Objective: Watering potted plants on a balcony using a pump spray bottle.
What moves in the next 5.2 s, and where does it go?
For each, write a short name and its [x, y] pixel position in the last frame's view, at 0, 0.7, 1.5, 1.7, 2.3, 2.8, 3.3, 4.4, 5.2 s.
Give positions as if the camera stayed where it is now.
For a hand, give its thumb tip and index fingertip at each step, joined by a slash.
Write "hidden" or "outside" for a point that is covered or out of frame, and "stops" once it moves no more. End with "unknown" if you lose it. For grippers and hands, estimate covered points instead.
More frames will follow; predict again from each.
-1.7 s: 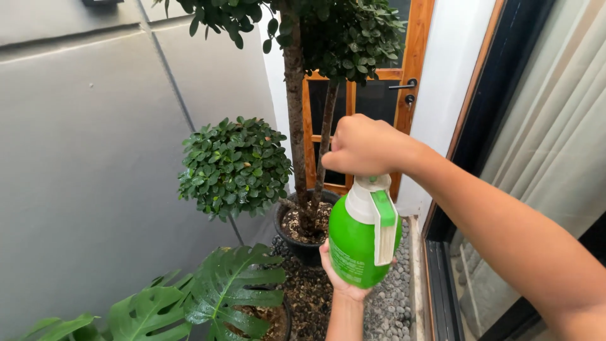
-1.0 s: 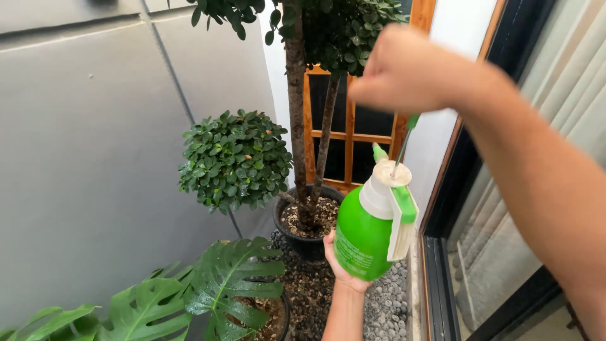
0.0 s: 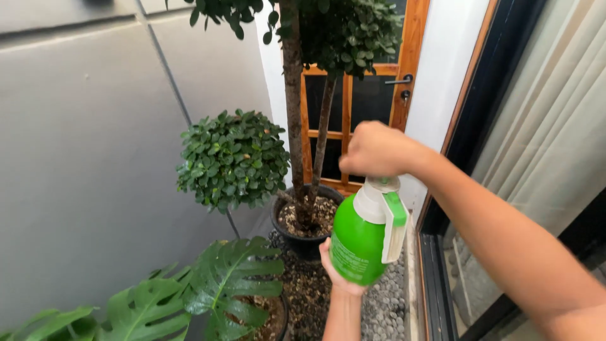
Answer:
green pump spray bottle: [366, 232] [303, 262] [273, 260] [268, 248] [71, 212] outside outside outside outside
left hand: [326, 241]/[356, 224] [277, 284]/[303, 256] [237, 262]/[269, 236] [227, 239]/[263, 217] [119, 201]/[153, 176] outside/[43, 169] [16, 198]/[49, 144] outside outside
right hand: [351, 145]/[376, 156] [318, 218]/[307, 253] [295, 260]/[287, 310] [279, 270]/[261, 327] outside unknown

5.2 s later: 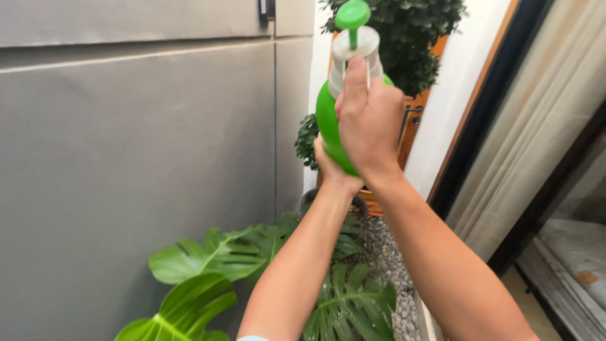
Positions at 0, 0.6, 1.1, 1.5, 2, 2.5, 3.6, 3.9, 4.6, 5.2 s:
green pump spray bottle: [349, 106] [326, 99] [310, 101] [299, 103] [291, 103] [293, 96] [393, 103] [460, 102] [505, 156] [492, 147]
left hand: [326, 119]/[348, 96] [312, 119]/[330, 95] [301, 123]/[318, 103] [292, 126]/[308, 105] [286, 127]/[302, 107] [287, 115]/[305, 93] [364, 114]/[397, 89] [403, 112]/[442, 95] [439, 164]/[469, 157] [443, 154]/[467, 154]
right hand: [356, 61]/[339, 108] [317, 59]/[313, 102] [294, 62]/[294, 101] [278, 65]/[282, 102] [267, 66]/[272, 102] [272, 60]/[275, 96] [426, 52]/[403, 103] [541, 43]/[498, 98] [596, 117]/[568, 153] [559, 120]/[544, 147]

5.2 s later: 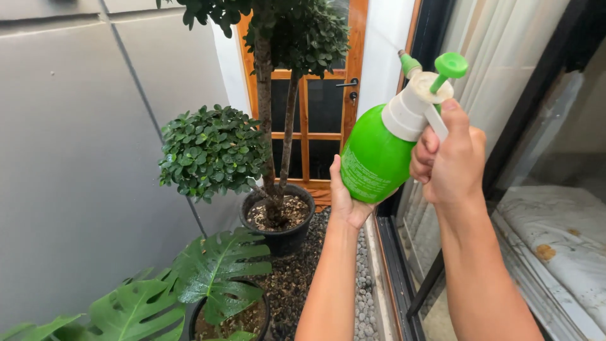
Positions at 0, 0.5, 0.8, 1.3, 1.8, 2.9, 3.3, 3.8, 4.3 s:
green pump spray bottle: [385, 144] [356, 153] [362, 179] [380, 152] [401, 146] [419, 94] [425, 79] [433, 61] [425, 79]
left hand: [334, 155]/[372, 149] [315, 168]/[342, 159] [328, 193]/[353, 186] [336, 163]/[354, 158] [357, 155]/[374, 154] [360, 104]/[379, 100] [362, 92]/[380, 88] [366, 79]/[385, 74] [369, 96]/[388, 91]
right hand: [458, 99]/[441, 146] [397, 115]/[389, 150] [393, 142]/[390, 170] [430, 135]/[421, 162] [459, 123]/[446, 150] [496, 78]/[477, 110] [506, 57]/[486, 92] [521, 31]/[501, 71] [502, 46]/[487, 79]

